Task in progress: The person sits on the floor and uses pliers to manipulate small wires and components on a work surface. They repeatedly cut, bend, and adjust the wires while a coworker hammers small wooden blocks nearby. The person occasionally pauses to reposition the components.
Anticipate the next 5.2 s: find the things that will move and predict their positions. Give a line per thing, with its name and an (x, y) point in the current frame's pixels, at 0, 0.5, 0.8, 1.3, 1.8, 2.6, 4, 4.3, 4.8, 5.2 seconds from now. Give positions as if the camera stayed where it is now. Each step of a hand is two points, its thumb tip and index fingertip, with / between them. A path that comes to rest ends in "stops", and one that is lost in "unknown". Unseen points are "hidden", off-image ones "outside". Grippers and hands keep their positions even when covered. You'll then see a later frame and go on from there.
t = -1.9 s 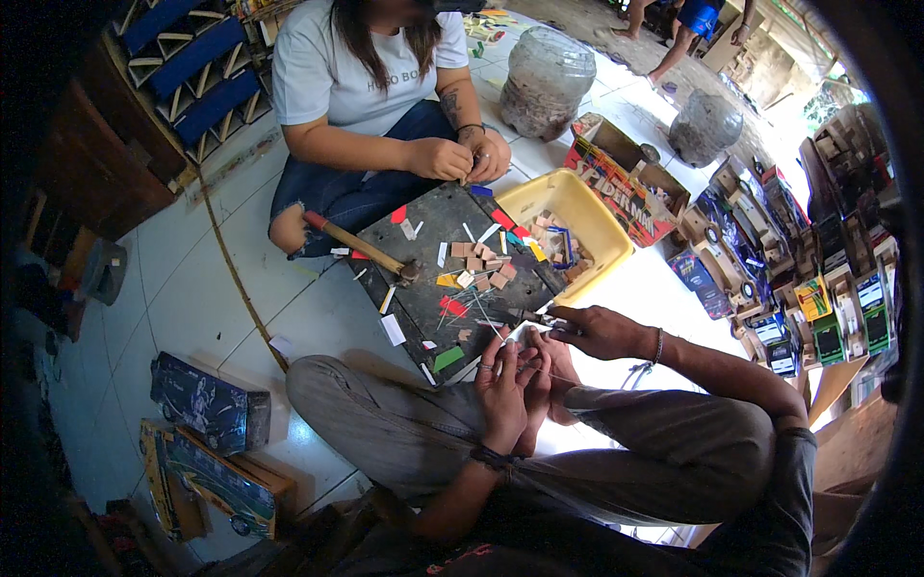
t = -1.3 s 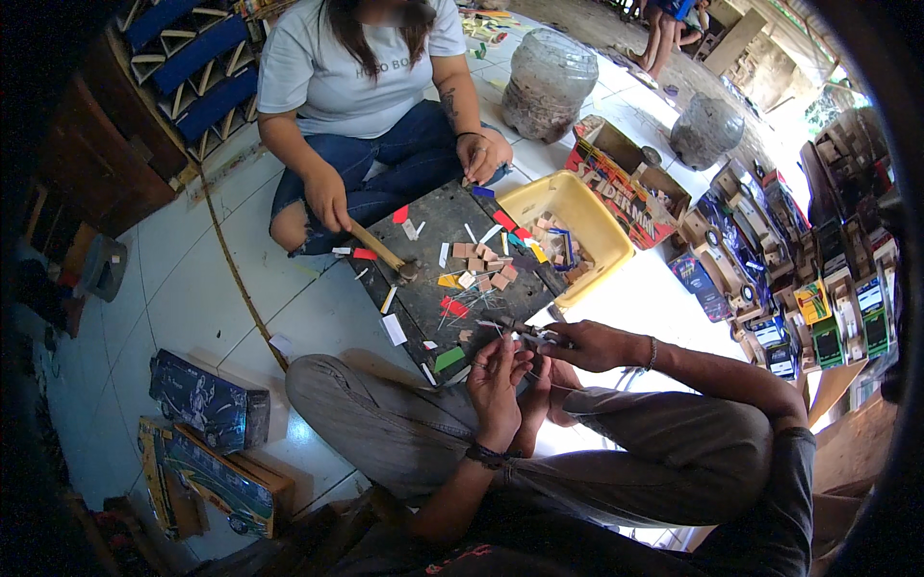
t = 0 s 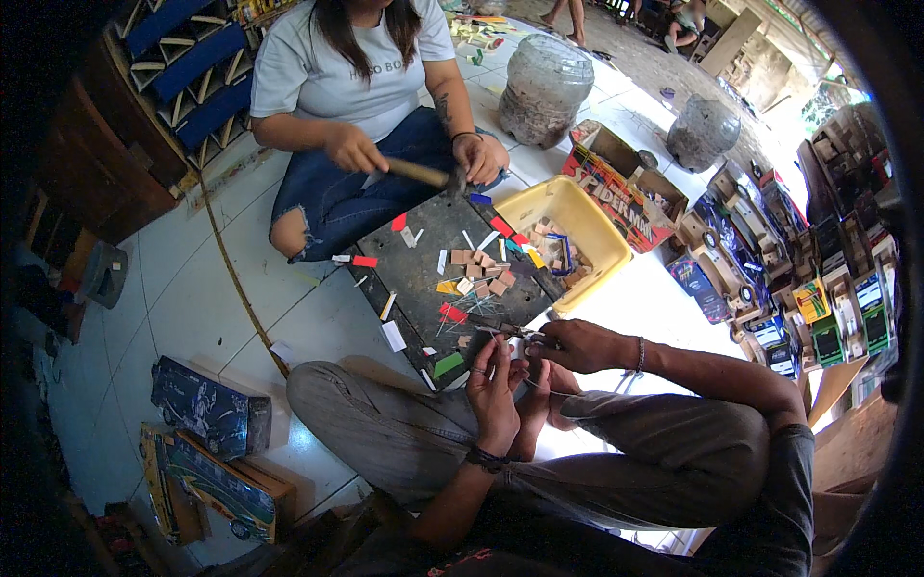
metal pliers: (523, 335) (523, 335) (522, 336) (510, 335) (506, 330) (506, 325) (518, 316) (519, 327) (520, 328) (510, 336)
left hand: (502, 349)/(501, 338) (501, 350)/(500, 338) (500, 350)/(500, 338) (494, 351)/(495, 343) (504, 356)/(483, 340) (501, 359)/(492, 343) (490, 348)/(475, 329) (491, 350)/(480, 333) (491, 349)/(483, 337) (491, 350)/(487, 337)
right hand: (536, 354)/(548, 345) (534, 356)/(543, 345) (534, 356)/(541, 344) (528, 360)/(534, 343) (524, 346)/(532, 325) (523, 337)/(530, 317) (543, 344)/(530, 317) (542, 352)/(540, 338) (546, 354)/(538, 336) (537, 361)/(529, 346)

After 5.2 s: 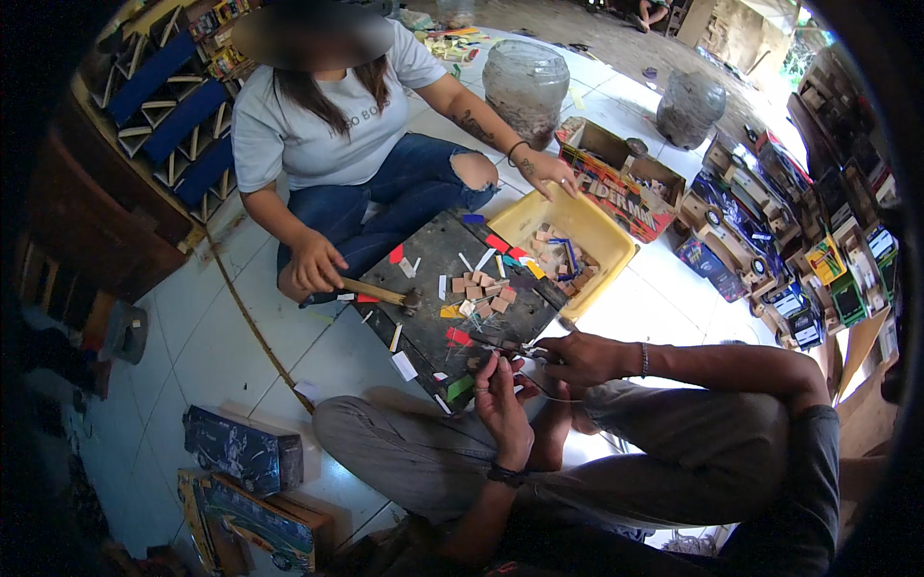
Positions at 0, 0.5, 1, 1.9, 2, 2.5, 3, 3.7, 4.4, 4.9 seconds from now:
metal pliers: (520, 351) (521, 347) (520, 346) (514, 345) (514, 343) (509, 337) (515, 343) (510, 333) (536, 347) (534, 347)
thin metal wire strand: (521, 376) (523, 376) (522, 377) (530, 382) (531, 383) (533, 383) (533, 382) (545, 382) stops
left hand: (502, 367)/(497, 354) (502, 366)/(496, 353) (501, 366)/(495, 352) (507, 370)/(488, 354) (518, 373)/(487, 356) (527, 378)/(495, 356) (524, 376)/(504, 355) (533, 375)/(533, 363) (539, 373)/(546, 364) (541, 373)/(547, 363)
right hand: (549, 372)/(541, 358) (549, 368)/(539, 351) (540, 365)/(545, 353) (529, 364)/(545, 355) (531, 360)/(545, 345) (536, 343)/(541, 318) (531, 360)/(541, 361) (537, 353)/(542, 349) (567, 366)/(561, 351) (566, 367)/(558, 353)

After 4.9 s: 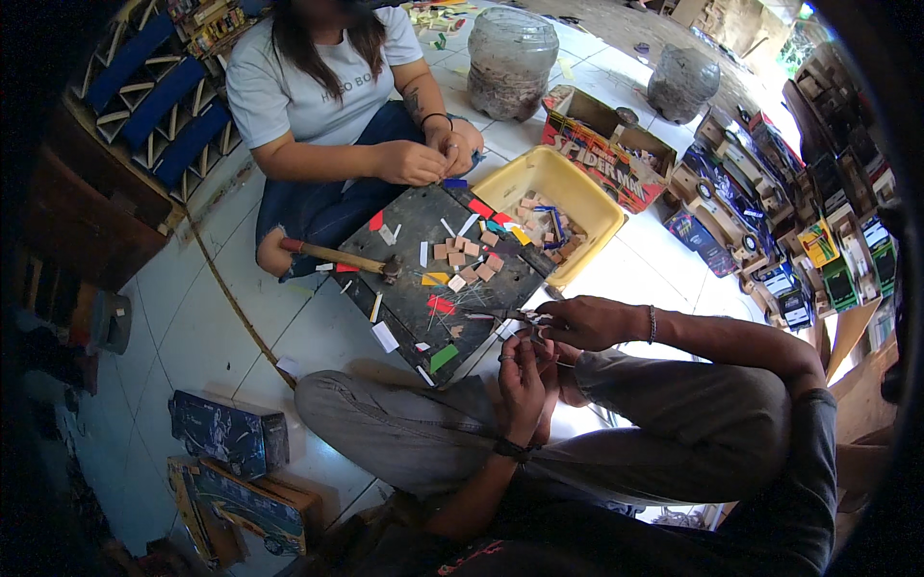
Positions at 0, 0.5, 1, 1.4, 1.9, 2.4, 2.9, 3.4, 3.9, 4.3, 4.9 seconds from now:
metal pliers: (520, 316) (520, 318) (521, 317) (520, 316) (518, 317) (520, 321) (515, 319) (517, 305) (539, 293) (563, 279) (538, 305)
thin metal wire strand: (537, 349) (538, 351) (538, 350) (538, 349) (537, 351) (537, 352) (534, 354) (538, 353) (549, 350) (538, 322) (532, 339)
left hand: (527, 344)/(533, 333) (525, 344)/(530, 337) (525, 344)/(529, 333) (524, 344)/(527, 332) (523, 344)/(527, 333) (519, 346)/(525, 338) (518, 347)/(522, 339) (521, 344)/(534, 338) (556, 350)/(562, 343) (538, 319)/(542, 306) (523, 327)/(522, 315)
right hand: (553, 337)/(545, 322) (554, 338)/(549, 322) (553, 337)/(555, 322) (549, 333)/(552, 319) (551, 338)/(548, 322) (542, 343)/(551, 329) (543, 331)/(545, 311) (542, 319)/(539, 297) (552, 313)/(546, 291) (574, 297)/(562, 275) (556, 322)/(550, 307)

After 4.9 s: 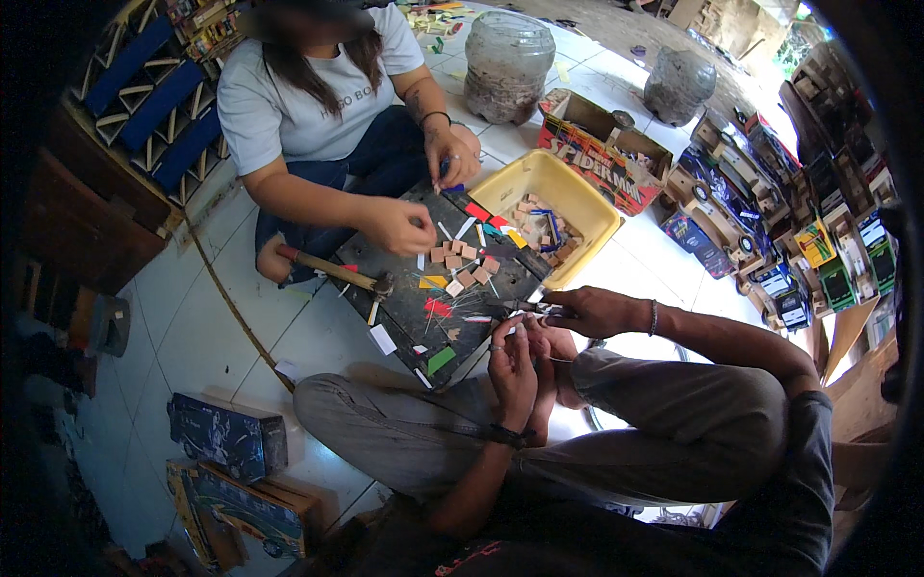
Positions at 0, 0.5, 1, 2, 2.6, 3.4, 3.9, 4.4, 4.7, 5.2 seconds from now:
metal pliers: (534, 307) (526, 305) (526, 309) (517, 315) (505, 302) (639, 268) (658, 321) (650, 329) (661, 318) (694, 305)
left hand: (520, 329)/(519, 318) (517, 333)/(515, 314) (516, 335)/(518, 321) (512, 340)/(515, 326) (516, 340)/(519, 328) (560, 345)/(562, 343) (572, 374)/(575, 370) (576, 364)/(580, 358) (580, 364)/(584, 359) (594, 379)/(599, 375)
right hand: (553, 325)/(546, 310) (547, 323)/(543, 305) (547, 326)/(555, 309) (541, 326)/(549, 313) (541, 312)/(529, 285) (637, 288)/(648, 287) (650, 337)/(661, 342) (656, 342)/(664, 339) (657, 331)/(669, 331) (692, 317)/(701, 319)

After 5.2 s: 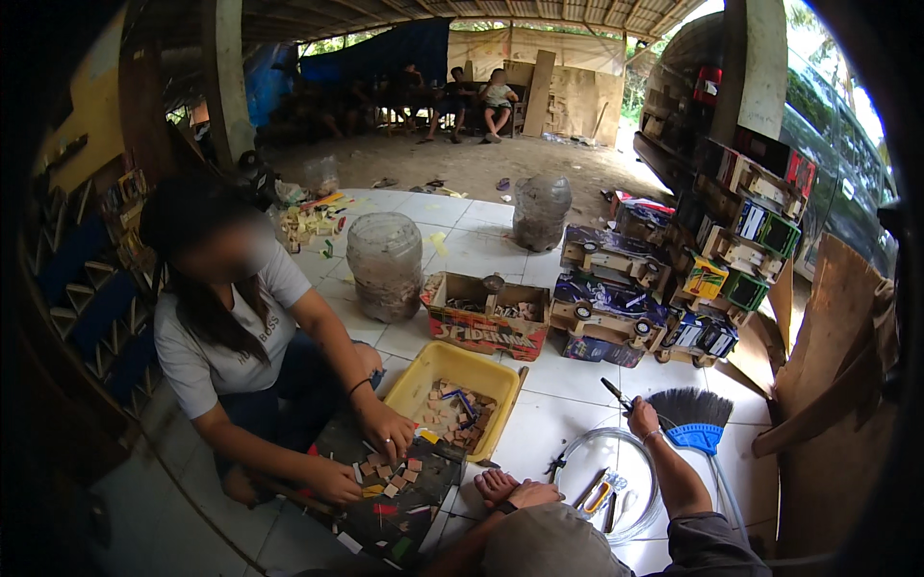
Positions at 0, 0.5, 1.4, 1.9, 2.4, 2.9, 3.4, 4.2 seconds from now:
metal pliers: (622, 400) (640, 390) (730, 322) (677, 345) (586, 424) (505, 400) (428, 447) (392, 496)
thin metal wire strand: hidden hidden hidden (545, 423) (444, 472) (404, 516) (435, 514) (450, 432)
left hand: (555, 507)/(559, 501) (557, 506)/(556, 503) (519, 506)/(521, 491) (565, 426)/(543, 382) (343, 464)/(338, 440) (336, 491)/(365, 481) (413, 499)/(416, 495) (425, 473)/(408, 461)
right hand: (625, 410)/(635, 406) (645, 402)/(652, 400) (727, 339)/(729, 335) (661, 360)/(664, 370) (589, 452)/(588, 454) (513, 428)/(508, 432) (426, 475)/(435, 476) (425, 502)/(385, 474)

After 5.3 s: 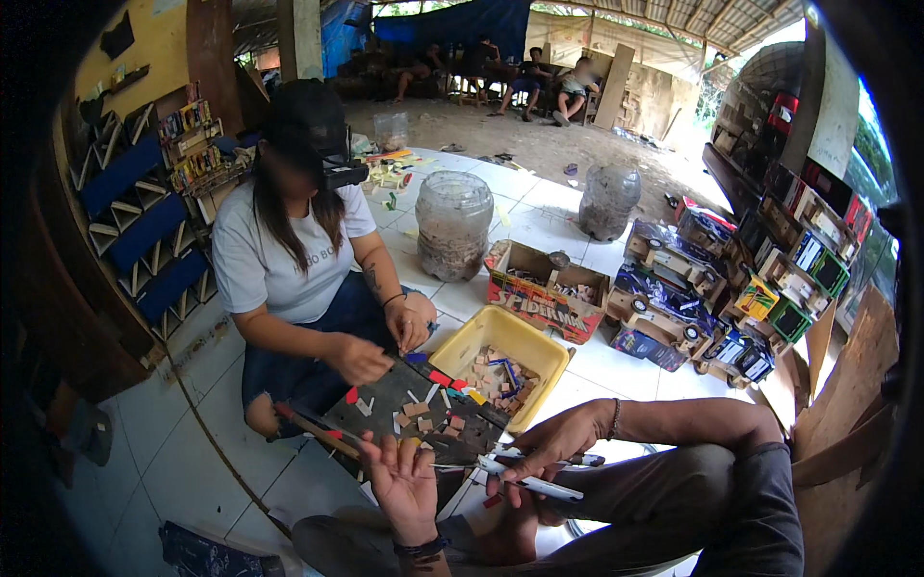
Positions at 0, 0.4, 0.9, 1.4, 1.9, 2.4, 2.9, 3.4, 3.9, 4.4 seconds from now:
metal pliers: (502, 464) (496, 417) (488, 435) (509, 450) (457, 457) (464, 462) (465, 466) (472, 467) (483, 469) (474, 469)
thin metal wire strand: (440, 464) (439, 471) (454, 495) (468, 498) (482, 501) (491, 511) (500, 511) (506, 512) (498, 509) (483, 505)
left hand: (361, 448)/(367, 429) (415, 455)/(403, 431) (435, 466)/(420, 445) (467, 455)/(443, 433) (447, 476)/(424, 458) (454, 481)/(435, 464) (456, 482)/(438, 464) (461, 484)/(443, 466) (465, 487)/(445, 473) (445, 488)/(433, 475)
right hand: (507, 477)/(492, 491) (495, 430)/(508, 429) (496, 452)/(504, 449) (510, 448)/(503, 447) (476, 473)/(475, 462) (476, 479)/(477, 467) (483, 481)/(473, 462) (497, 488)/(493, 469) (500, 493)/(500, 466) (490, 491)/(491, 479)

